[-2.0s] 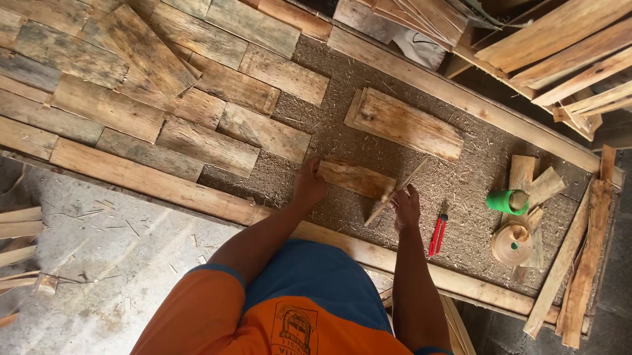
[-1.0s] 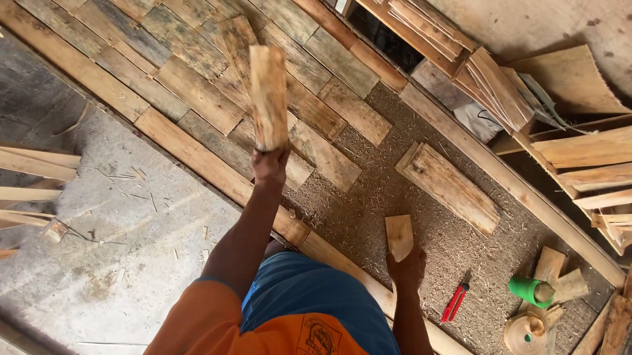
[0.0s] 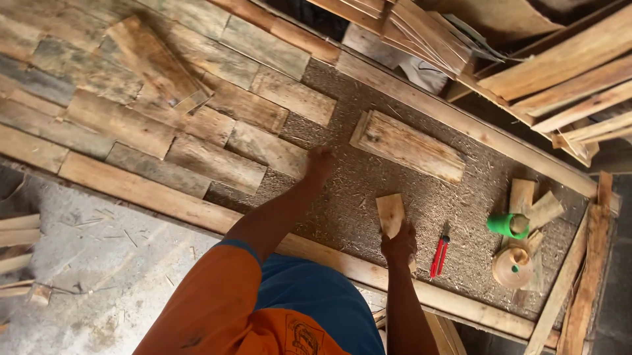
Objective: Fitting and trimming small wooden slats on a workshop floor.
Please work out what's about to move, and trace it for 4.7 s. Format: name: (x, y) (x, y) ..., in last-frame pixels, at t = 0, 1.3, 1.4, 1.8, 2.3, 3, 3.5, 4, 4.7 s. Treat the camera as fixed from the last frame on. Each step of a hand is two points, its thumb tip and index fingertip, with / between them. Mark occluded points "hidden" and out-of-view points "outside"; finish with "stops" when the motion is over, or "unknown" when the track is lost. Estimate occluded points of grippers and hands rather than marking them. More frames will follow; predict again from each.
pale smooth wooden template slat: (394, 223) (396, 229) (396, 228) (397, 228) (397, 231) (398, 238) (410, 242) (415, 253) (437, 267)
wide rough slat with dark blotches: (412, 147) (412, 147) (412, 147) (416, 148) (414, 151) (372, 193) (361, 195) (365, 194) (364, 209)
left hand: (332, 155)/(333, 152) (361, 139)/(368, 121) (364, 137)/(379, 119) (372, 138)/(390, 113) (373, 130)/(379, 124) (332, 199)/(330, 194) (316, 201)/(315, 194) (312, 183)/(311, 175) (321, 183)/(320, 171)
right hand: (381, 232)/(407, 220) (380, 231)/(407, 220) (380, 232)/(406, 219) (382, 231)/(407, 219) (381, 234)/(407, 221) (384, 244)/(408, 229) (396, 252)/(427, 240) (401, 256)/(433, 245) (425, 261)/(457, 269)

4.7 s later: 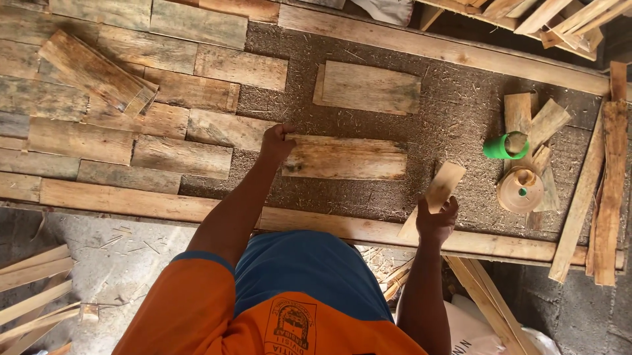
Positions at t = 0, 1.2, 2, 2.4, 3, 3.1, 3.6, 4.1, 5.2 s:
pale smooth wooden template slat: (433, 200) (428, 187) (385, 200) (389, 188) (428, 158) (409, 160) (369, 169) (363, 168) (354, 161)
wide rough slat with dark blotches: (346, 158) (334, 131) (341, 144) (344, 143) (359, 156) stops
left hand: (296, 142)/(294, 129) (322, 180)/(321, 173) (304, 123)/(309, 102) (298, 114)/(302, 86) (291, 160)/(297, 148) (292, 167)/(299, 155) (299, 170)/(297, 164) (301, 170)/(296, 168) (288, 159)/(287, 150)
right hand: (418, 196)/(456, 198) (438, 183)/(429, 185) (398, 189)/(389, 191) (398, 182)/(389, 185) (428, 154)/(442, 156) (405, 155)/(429, 152) (357, 179)/(383, 152) (353, 182)/(375, 153) (343, 173)/(351, 144)

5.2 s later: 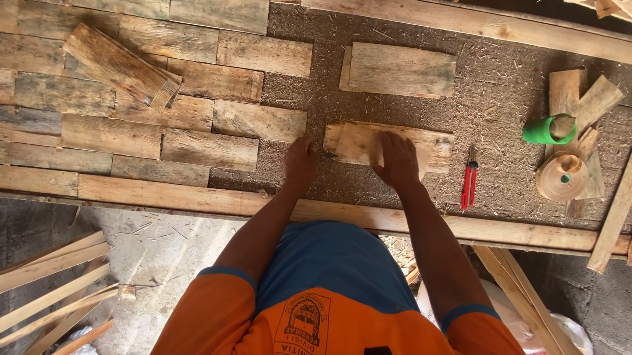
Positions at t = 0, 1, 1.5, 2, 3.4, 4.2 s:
pale smooth wooden template slat: (385, 149) (374, 138) (368, 138) stops
left hand: (314, 149)/(314, 140) (325, 141)/(316, 119) (320, 138)/(313, 116) stops
right hand: (373, 162)/(382, 132) (362, 153)/(370, 118) (413, 142)/(416, 141) (409, 140)/(413, 143) stops

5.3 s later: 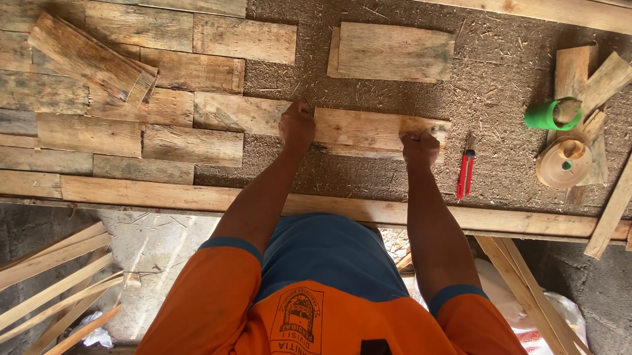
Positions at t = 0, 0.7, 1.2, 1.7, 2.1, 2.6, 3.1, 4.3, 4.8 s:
red utility knife: (465, 173) (465, 173) (465, 173) (465, 173) (465, 173) (465, 160) (474, 159) (408, 142) (406, 144)
left hand: (307, 118)/(309, 112) (306, 120)/(306, 111) (308, 123)/(306, 112) (331, 126)/(336, 104) (384, 156)/(391, 131) (383, 150)/(389, 130) (383, 149)/(392, 130) (375, 153)/(389, 133) (374, 153)/(389, 132)
right hand: (402, 133)/(407, 135) (401, 132)/(406, 134) (401, 132)/(406, 134) (402, 134)/(411, 135) (402, 132)/(411, 133) (453, 160)/(479, 150) (468, 160)/(480, 160) (409, 157)/(411, 137) (407, 162)/(412, 139)

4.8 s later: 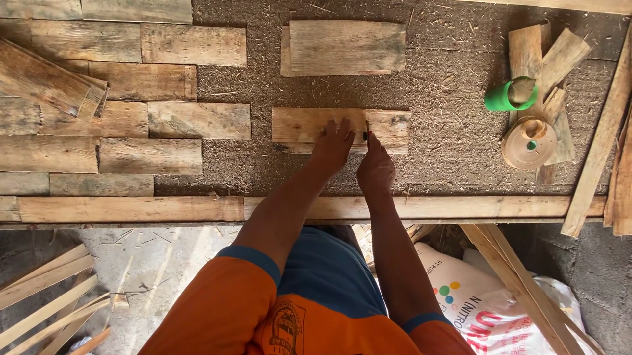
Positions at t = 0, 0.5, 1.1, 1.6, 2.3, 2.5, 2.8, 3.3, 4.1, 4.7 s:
pale smooth wooden template slat: (319, 126) (319, 126) (318, 127) (319, 130) (304, 129) (317, 133) (333, 134) (348, 135) stops
left hand: (339, 151)/(352, 129) (339, 151)/(353, 129) (337, 154)/(352, 130) (334, 143)/(349, 125) (338, 121)/(333, 121) (356, 157)/(346, 148) (346, 168)/(347, 136) (340, 180)/(350, 144) (344, 181)/(352, 141) (344, 184)/(353, 143)

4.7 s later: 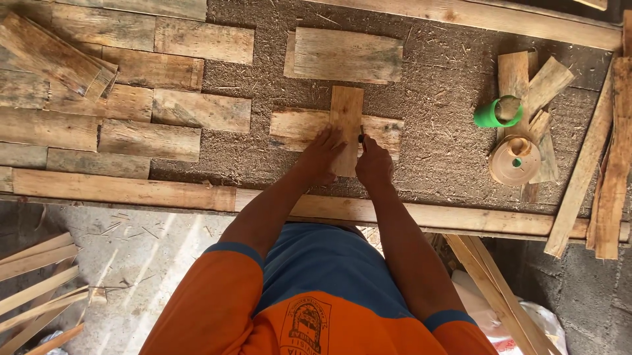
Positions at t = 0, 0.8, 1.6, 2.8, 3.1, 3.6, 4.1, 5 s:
red utility knife: (362, 140) (361, 141) (363, 141) (365, 136) (365, 145) (364, 158) (369, 162) (366, 132)
left hand: (335, 181)/(346, 140) (334, 180)/(346, 140) (347, 168)/(345, 142) (341, 165)/(357, 131) (338, 173)/(357, 131) (348, 160)/(359, 130) (347, 162)/(358, 132) (343, 157)/(355, 124)
right hand: (364, 153)/(366, 137) (363, 152)/(365, 137) (364, 152)/(366, 137) (369, 146)/(368, 133) (369, 154)/(367, 143) (368, 171)/(367, 156) (371, 173)/(371, 159) (369, 137)/(366, 127)

